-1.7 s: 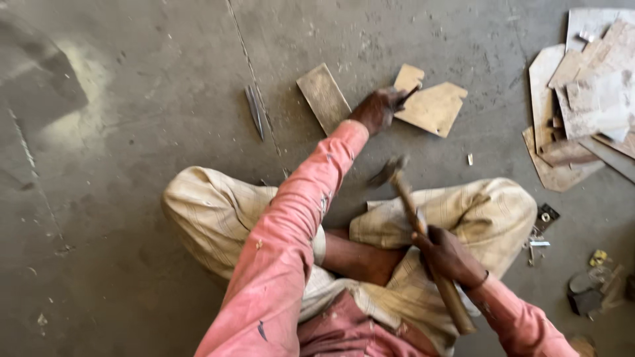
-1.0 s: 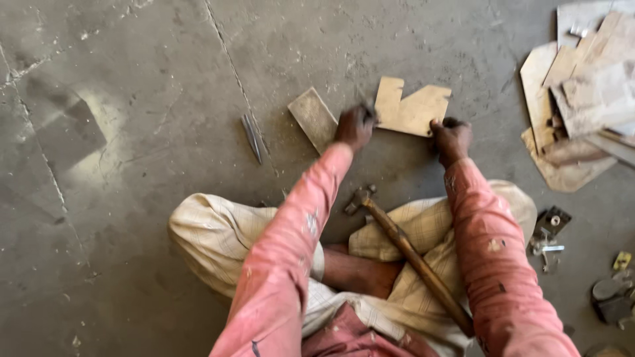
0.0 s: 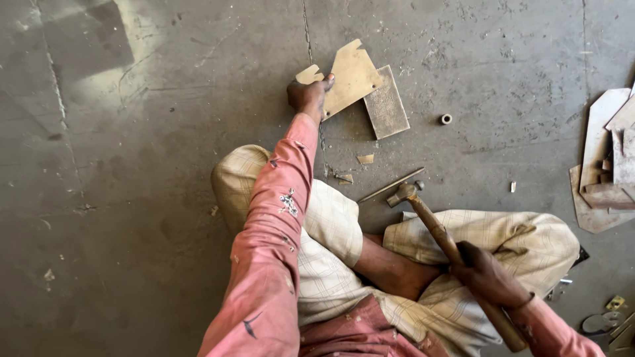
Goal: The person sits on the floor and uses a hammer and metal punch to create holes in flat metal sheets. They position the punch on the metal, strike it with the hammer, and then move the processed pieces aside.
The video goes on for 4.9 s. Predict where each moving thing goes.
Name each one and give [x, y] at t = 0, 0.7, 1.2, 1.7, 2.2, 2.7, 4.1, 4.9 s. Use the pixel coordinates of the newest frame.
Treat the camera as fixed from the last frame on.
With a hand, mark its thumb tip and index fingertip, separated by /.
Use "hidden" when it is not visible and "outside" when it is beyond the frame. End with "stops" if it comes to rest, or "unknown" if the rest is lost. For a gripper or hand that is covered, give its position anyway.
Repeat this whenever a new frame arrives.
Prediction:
ball-peen hammer with wooden handle: [452, 254] [537, 111] [555, 159] [462, 112] [421, 127] [432, 116] [420, 239] [420, 239]
notched metal plate: [346, 81] [353, 79] [352, 80] [361, 60] [361, 59] [362, 61] [219, 57] [219, 57]
left hand: [334, 79]/[318, 77] [338, 80]/[318, 77] [338, 81]/[317, 77] [344, 85]/[337, 80] [350, 82]/[344, 86] [352, 82]/[343, 88] [342, 78]/[332, 72] [341, 100]/[337, 80]
right hand: [452, 271]/[458, 258] [455, 150]/[466, 142] [456, 147]/[460, 146] [449, 162]/[463, 155] [432, 155]/[442, 148] [431, 151]/[444, 145] [482, 194]/[488, 198] outside/[630, 176]

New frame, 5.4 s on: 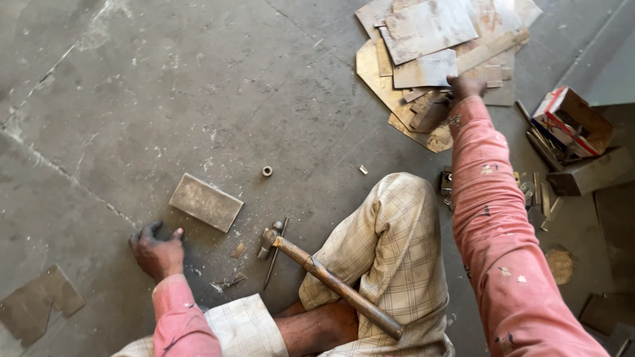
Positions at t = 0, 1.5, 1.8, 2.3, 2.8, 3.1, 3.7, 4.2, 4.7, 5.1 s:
ball-peen hammer with wooden handle: [332, 283] [272, 185] [251, 182] [262, 185] [253, 183] [252, 184] [248, 179] [270, 192] [273, 188] [274, 159]
notched metal plate: [425, 69] [209, 197] [206, 202] [215, 201] [203, 208] [200, 213] [192, 206] [164, 207] [163, 209] [173, 208]
left hand: [180, 231]/[158, 223] [228, 203]/[225, 217] [227, 206]/[227, 222] [231, 203]/[230, 219] [223, 212]/[224, 227] [217, 217]/[220, 229] [220, 220]/[222, 232] [193, 211]/[196, 228] [193, 214]/[197, 228] [225, 210]/[215, 209]
right hand: [447, 74]/[454, 77] [289, 217]/[282, 194] [272, 208]/[273, 192] [277, 204]/[280, 190] [275, 203]/[278, 189] [268, 204]/[272, 190] [271, 202]/[274, 187] [284, 205]/[286, 190] [289, 205]/[290, 190] [293, 193]/[300, 181]

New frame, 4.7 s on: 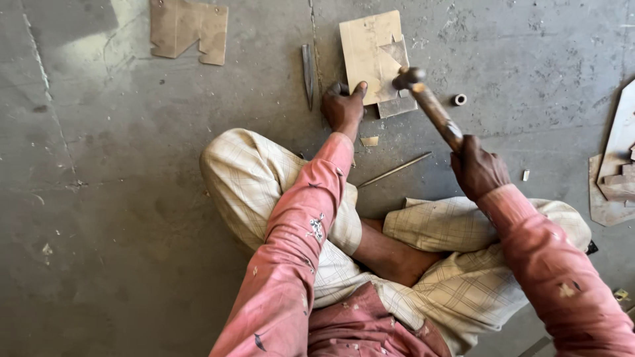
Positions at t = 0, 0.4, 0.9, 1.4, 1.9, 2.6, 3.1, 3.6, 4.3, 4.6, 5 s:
ball-peen hammer with wooden handle: [446, 127] [485, 106] [463, 108] [436, 108] [428, 109] [426, 104] [454, 133] [433, 112] [425, 117] [430, 117] [487, 216]
notched metal plate: [371, 58] [382, 64] [386, 87] [382, 88] [393, 79] [407, 71] [402, 64] [393, 84] [388, 116] [387, 113] [414, 122]
left hand: [365, 84]/[354, 98] [394, 107]/[388, 97] [375, 97]/[354, 97] [378, 98]/[355, 99] [384, 102]/[367, 94] [400, 93]/[360, 74] [380, 46]/[361, 37] [366, 86]/[349, 94] [363, 95]/[347, 83] [360, 94]/[350, 84] [375, 110]/[377, 101]
right hand: [453, 154]/[467, 143] [473, 149]/[489, 144] [458, 147]/[474, 133] [441, 141]/[456, 132] [436, 138]/[452, 131] [430, 131]/[445, 125] [459, 163]/[474, 152] [440, 143]/[456, 137] [430, 146]/[447, 140] [432, 142]/[448, 138] [480, 211]/[492, 212]

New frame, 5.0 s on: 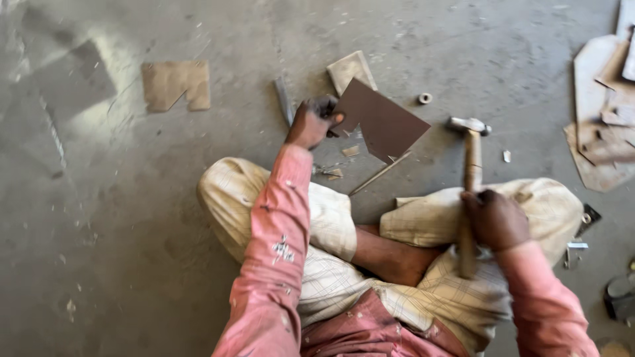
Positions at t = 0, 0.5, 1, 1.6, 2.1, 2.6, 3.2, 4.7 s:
ball-peen hammer with wooden handle: [471, 190] [445, 185] [407, 104] [399, 104] [426, 203] stops
notched metal plate: [380, 119] [317, 96] [327, 98] [325, 97] [378, 110] [391, 108] [452, 89] [446, 100]
thin metal punch: [380, 174] [380, 174] [380, 174] [380, 174] [380, 174] [380, 174] [366, 164] [433, 55]
left hand: [342, 116]/[342, 108] [306, 101]/[302, 100] [316, 99]/[305, 105] [314, 100]/[306, 108] [338, 124]/[337, 114] [367, 118]/[366, 99] [352, 173]/[351, 173] [423, 70]/[423, 60]
right hand: [461, 186]/[475, 186] [425, 142]/[452, 119] [403, 118]/[400, 84] [397, 109]/[391, 77] [429, 125]/[418, 120] [425, 118]/[417, 112] [474, 103]/[487, 93] [434, 161]/[453, 146]

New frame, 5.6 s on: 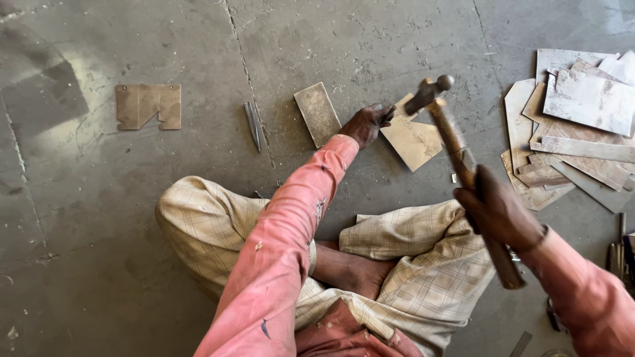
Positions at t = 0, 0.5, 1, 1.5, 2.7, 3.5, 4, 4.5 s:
ball-peen hammer with wooden handle: [467, 174] [450, 195] [400, 248] [400, 248] [400, 248] [503, 188] [577, 193] [416, 222]
notched metal plate: [412, 136] [412, 136] [410, 137] [406, 136] [400, 94] stops
thin metal punch: [387, 114] [392, 114] [387, 113] [388, 89] [386, 91] [393, 105] [388, 110] [385, 102]
left hand: [385, 116]/[399, 109] [388, 120]/[399, 105] [387, 116]/[392, 105] [382, 110]/[381, 107] [387, 105]/[387, 98] [388, 110]/[394, 107] [384, 114]/[389, 111] [383, 111]/[390, 101]
right hand: [480, 191]/[488, 182] [450, 217]/[460, 210] [430, 141]/[443, 138] [430, 143]/[430, 142] [412, 116]/[415, 114] [470, 224]/[476, 222] [483, 196]/[493, 185] [412, 215]/[418, 220]

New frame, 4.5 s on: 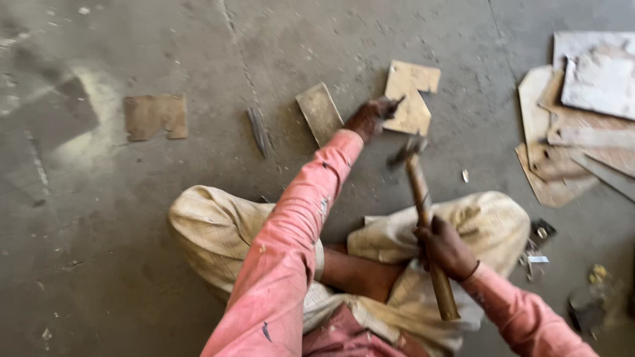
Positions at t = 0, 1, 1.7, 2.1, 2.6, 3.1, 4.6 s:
ball-peen hammer with wooden handle: [428, 226] [396, 232] [418, 235] [422, 191] [467, 115] [452, 129] [465, 116]
notched metal plate: [410, 97] [417, 95] [334, 147] [334, 148] [333, 145] [335, 145] [311, 101]
thin metal punch: [393, 105] [391, 117] [366, 220] stops
left hand: [392, 114]/[398, 104] [380, 135]/[379, 126] [329, 141]/[320, 133] [330, 141]/[319, 137] [332, 140]/[321, 138] [332, 140]/[321, 138] [319, 113]/[314, 114]
right hand: [423, 220]/[430, 225] [424, 114]/[420, 120] [403, 242]/[424, 216] [408, 206]/[413, 193] [407, 156]/[415, 155] [396, 156]/[405, 153] [398, 158]/[410, 152]

